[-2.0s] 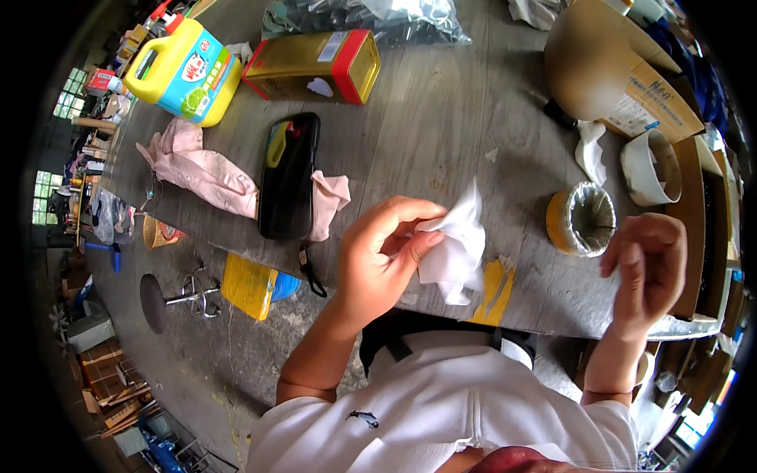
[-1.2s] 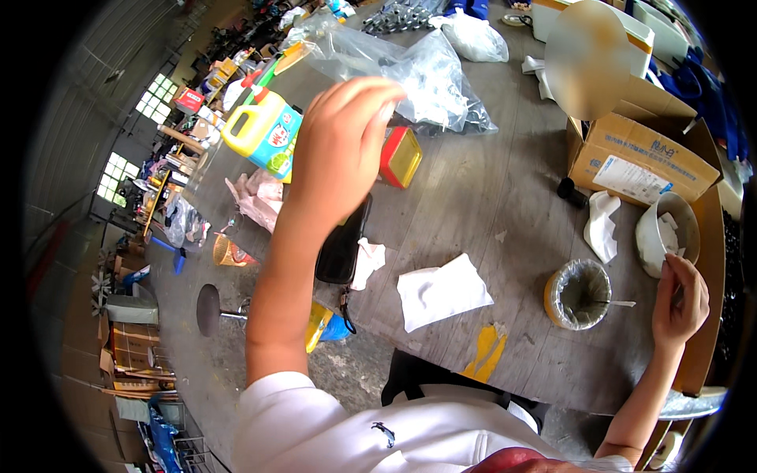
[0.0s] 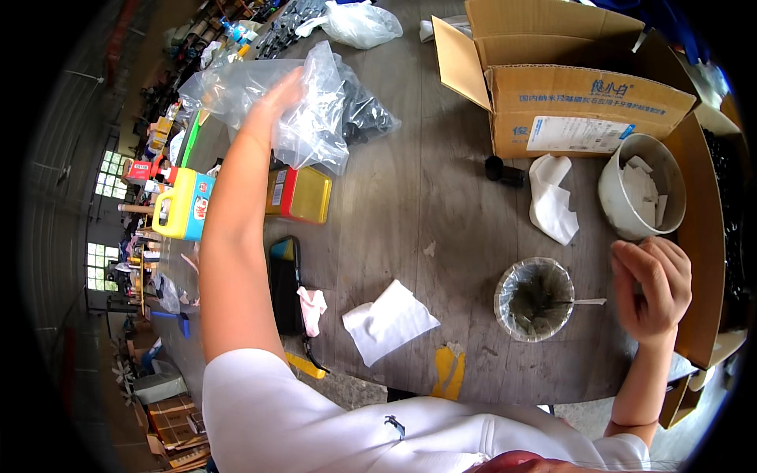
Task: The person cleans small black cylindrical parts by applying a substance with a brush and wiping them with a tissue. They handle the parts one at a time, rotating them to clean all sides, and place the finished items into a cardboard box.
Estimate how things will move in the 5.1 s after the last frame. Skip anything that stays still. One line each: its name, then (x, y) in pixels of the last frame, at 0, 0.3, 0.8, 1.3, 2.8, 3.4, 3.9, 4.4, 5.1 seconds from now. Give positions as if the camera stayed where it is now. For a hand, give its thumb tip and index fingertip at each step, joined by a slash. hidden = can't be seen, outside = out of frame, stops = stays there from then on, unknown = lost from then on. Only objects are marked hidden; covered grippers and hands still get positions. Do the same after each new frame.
clear plastic bag of black parts: (317, 106) (317, 104) (314, 103) (289, 101) (294, 136) stops
thin metal applicator: (580, 302) (580, 302) (580, 302) (580, 302) (583, 293) (567, 291) (563, 286) (573, 276) (595, 258)
black cylindrical part with prongs: hidden hidden hidden hidden (368, 199) (434, 214) (448, 237) (456, 245) (486, 253)
left hand: (303, 64)/(310, 62) (306, 70)/(304, 73) (307, 70)/(308, 65) (260, 63)/(260, 41) (368, 175)/(369, 180) (445, 235)/(438, 178) (450, 255)/(436, 219) (446, 270)/(439, 234) (470, 262)/(489, 247)
right hand: (623, 250)/(626, 243) (610, 252)/(614, 242) (603, 253)/(607, 246) (603, 253)/(608, 248) (601, 300)/(606, 277) (585, 293)/(583, 283) (590, 286)/(595, 275) (591, 278)/(600, 270) (597, 278)/(607, 268)

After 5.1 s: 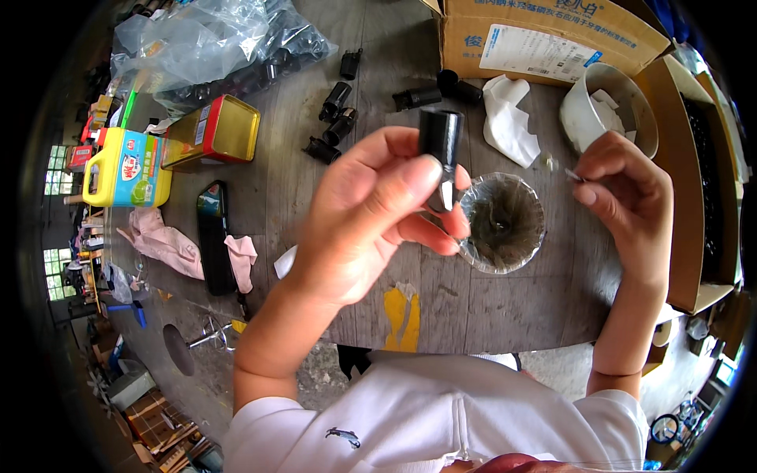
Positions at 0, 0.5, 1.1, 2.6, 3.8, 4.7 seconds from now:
thin metal applicator: (570, 173) (544, 201) (530, 206) (530, 201) (513, 202) (531, 215)
black cylindrical part with prongs: (439, 154) (465, 195) (474, 200) (441, 180) (446, 195) (433, 164)
left hand: (420, 157)/(442, 153) (448, 196)/(466, 190) (476, 229)/(461, 196) (441, 209)/(416, 168) (442, 221)/(421, 186) (390, 164)/(418, 177)
right hand: (576, 195)/(585, 185) (562, 216)/(586, 206) (555, 212)/(571, 213) (557, 218)/(568, 199) (546, 228)/(554, 210) (572, 231)/(578, 211)

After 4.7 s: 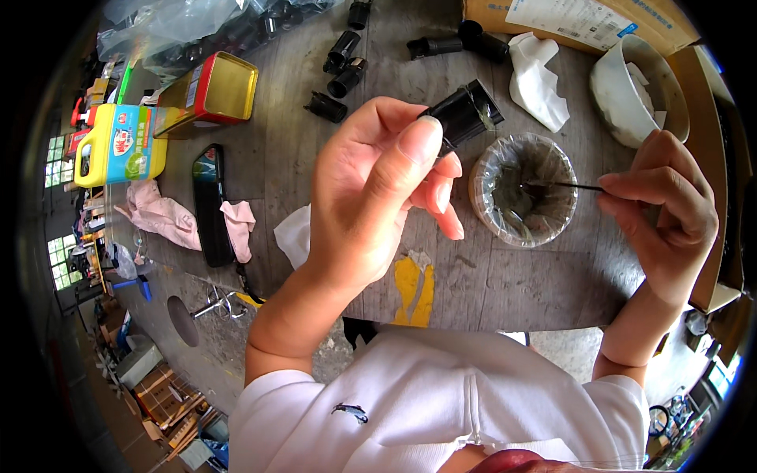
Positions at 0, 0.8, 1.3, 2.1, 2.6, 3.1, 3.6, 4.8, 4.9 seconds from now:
thin metal applicator: (570, 184) (575, 201) (575, 201) (575, 201) (575, 201) (575, 201) (575, 201) hidden hidden
black cylindrical part with prongs: (461, 116) (422, 93) (435, 102) (454, 153) (443, 157) (436, 159) (442, 162) (432, 156) (433, 156)
black cylindrical sleeve: (491, 47) (491, 47) (519, 40) (535, 134) (527, 139) (533, 138) (535, 146) (524, 147) (524, 146)
left hand: (410, 111)/(440, 131) (391, 110)/(401, 101) (419, 122)/(417, 101) (457, 185)/(440, 120) (450, 180)/(441, 112) (457, 195)/(434, 108) (461, 199)/(435, 107) (449, 187)/(443, 111) (453, 188)/(440, 106)
right hand: (606, 207)/(616, 187) (560, 97)/(563, 59) (533, 57)/(526, 24) (537, 189)/(553, 97) (527, 218)/(542, 95) (527, 234)/(558, 102) (524, 243)/(556, 113) (503, 222)/(551, 112) (499, 224)/(549, 110)

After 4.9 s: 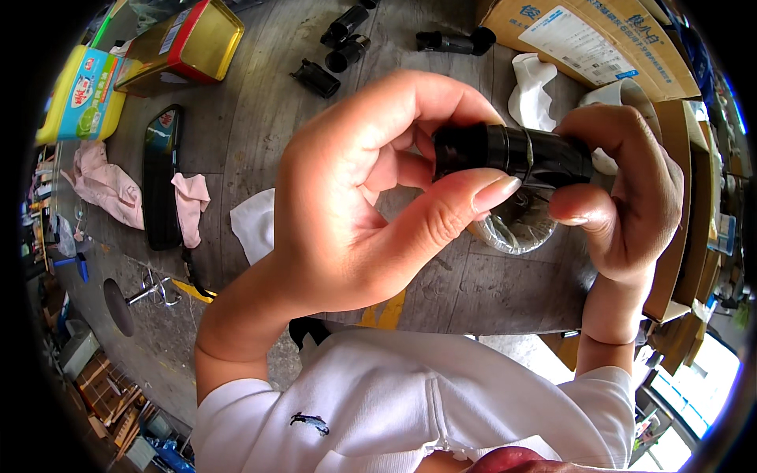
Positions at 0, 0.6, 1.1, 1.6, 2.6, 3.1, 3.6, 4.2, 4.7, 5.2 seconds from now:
black cylindrical part with prongs: (479, 151) (487, 133) (489, 127) (494, 137) (499, 151) (512, 161) (505, 120) (450, 70) (472, 120) (517, 142)
black cylindrical sleeve: (558, 161) (556, 159) (566, 158) (561, 167) (556, 176) (566, 178) (540, 182) (473, 144) (478, 178) (520, 195)
left hand: (511, 189)/(485, 102) (481, 172)/(464, 133) (478, 163)/(462, 128) (492, 191)/(463, 144) (490, 207)/(462, 158) (497, 222)/(464, 172) (504, 272)/(492, 79) (487, 186)/(437, 26) (493, 211)/(468, 81) (515, 219)/(521, 126)
right hand: (526, 230)/(571, 132) (524, 217)/(579, 129) (531, 211)/(594, 135) (539, 234)/(557, 128) (520, 261)/(551, 143) (601, 182)/(524, 152) (531, 180)/(579, 143) (691, 119)/(692, 108) (607, 123)/(607, 97) (623, 110)/(619, 107)

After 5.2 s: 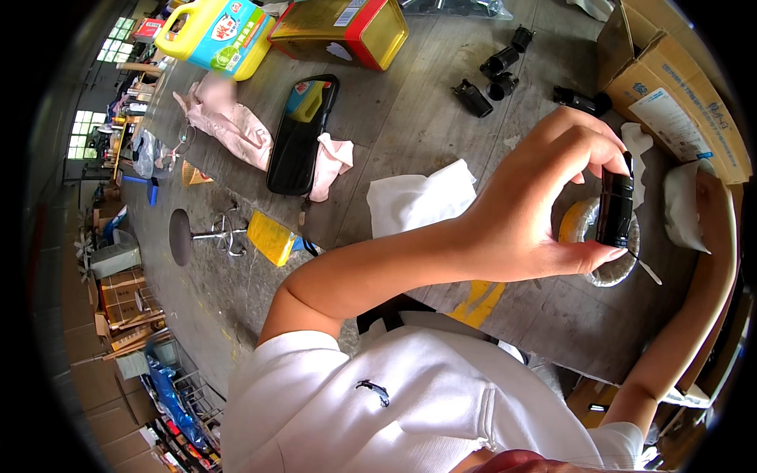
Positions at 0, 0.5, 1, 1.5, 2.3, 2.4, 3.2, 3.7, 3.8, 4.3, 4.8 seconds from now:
black cylindrical part with prongs: (617, 187) (599, 188) (599, 180) (621, 182) (631, 195) (629, 195) (617, 203) (611, 207) (612, 202) (626, 203) (639, 192)
black cylindrical sleeve: (613, 225) (594, 228) (595, 222) (607, 230) (614, 245) (612, 244) (602, 240) (596, 238) (599, 238) (610, 243) (613, 231)
small white paper piece: hidden hidden (709, 184) (669, 214) (650, 227) (647, 226) (652, 221) (654, 218) (671, 222) (677, 233) (675, 245)
left hand: (604, 245)/(622, 175) (582, 245)/(604, 172) (586, 251)/(600, 157) (592, 268)/(621, 162) (591, 285)/(636, 175) (590, 282)/(633, 171) (588, 250)/(597, 121) (594, 267)/(589, 114) (599, 269)/(585, 107) (628, 274)/(579, 83) (590, 298)/(611, 82)
right hand: (697, 186)/(695, 182) (697, 181)/(701, 178) (720, 181)/(717, 168) (685, 211)/(684, 193) (658, 233)/(670, 215) (654, 231)/(667, 213) (615, 239)/(629, 214) (656, 232)/(673, 199) (668, 227)/(679, 197) (682, 247)/(676, 231) (682, 254)/(675, 236)

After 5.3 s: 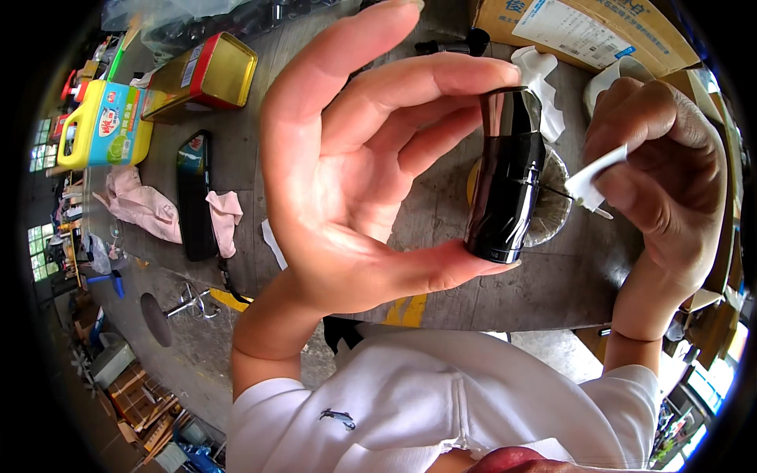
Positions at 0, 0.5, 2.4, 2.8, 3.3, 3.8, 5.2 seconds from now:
black cylindrical part with prongs: (512, 136) (521, 150) (502, 158) (505, 190) (508, 172) (510, 164) (528, 174)
black cylindrical sleeve: (500, 221) (509, 224) (495, 225) (498, 264) (506, 246) (505, 251) (520, 239)
small white paper piece: (594, 177) (568, 195) (623, 142) (616, 131) (619, 135) (604, 162) (586, 213)
left hand: (509, 328)/outside (564, 251)/outside (507, 318)/(466, 65) (498, 351)/(497, 101) (504, 350)/(502, 125) (490, 337)/(510, 147) (504, 272)/(520, 102)
right hand: (599, 180)/(612, 159) (590, 210)/(602, 180) (636, 151)/(622, 128) (628, 144)/(616, 120) (621, 154)/(612, 120) (598, 182)/(609, 150) (572, 253)/(584, 211)

